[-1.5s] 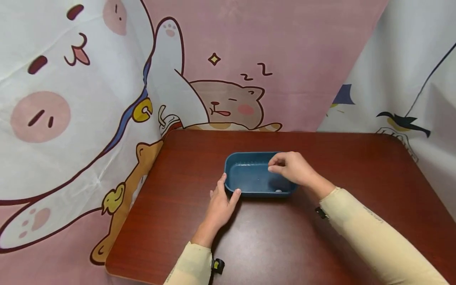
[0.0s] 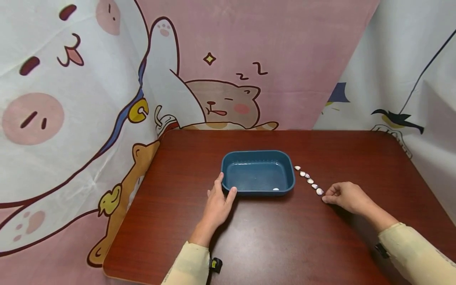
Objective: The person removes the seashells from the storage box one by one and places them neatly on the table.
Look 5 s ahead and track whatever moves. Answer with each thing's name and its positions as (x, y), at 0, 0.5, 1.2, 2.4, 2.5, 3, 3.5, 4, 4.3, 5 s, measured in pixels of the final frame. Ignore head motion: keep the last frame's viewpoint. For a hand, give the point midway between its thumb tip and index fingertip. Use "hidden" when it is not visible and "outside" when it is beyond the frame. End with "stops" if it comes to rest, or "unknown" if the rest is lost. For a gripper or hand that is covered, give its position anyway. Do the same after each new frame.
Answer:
right hand: (331, 201) (334, 196) (327, 180) (270, 190) (269, 187) (270, 184) (271, 176) (269, 174) (272, 173) (302, 162)

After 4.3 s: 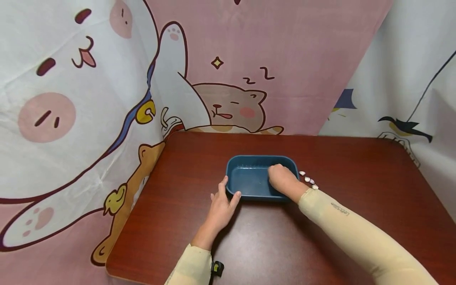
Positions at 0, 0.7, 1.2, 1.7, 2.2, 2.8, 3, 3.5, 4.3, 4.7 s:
right hand: (276, 178) (307, 167) (345, 206) (343, 212) (342, 213) (339, 207) (335, 201) (328, 197) (279, 183) (264, 193)

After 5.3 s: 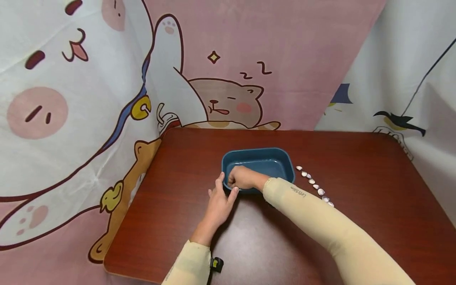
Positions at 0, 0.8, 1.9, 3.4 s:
right hand: (237, 188) (298, 163) (301, 160) (295, 161)

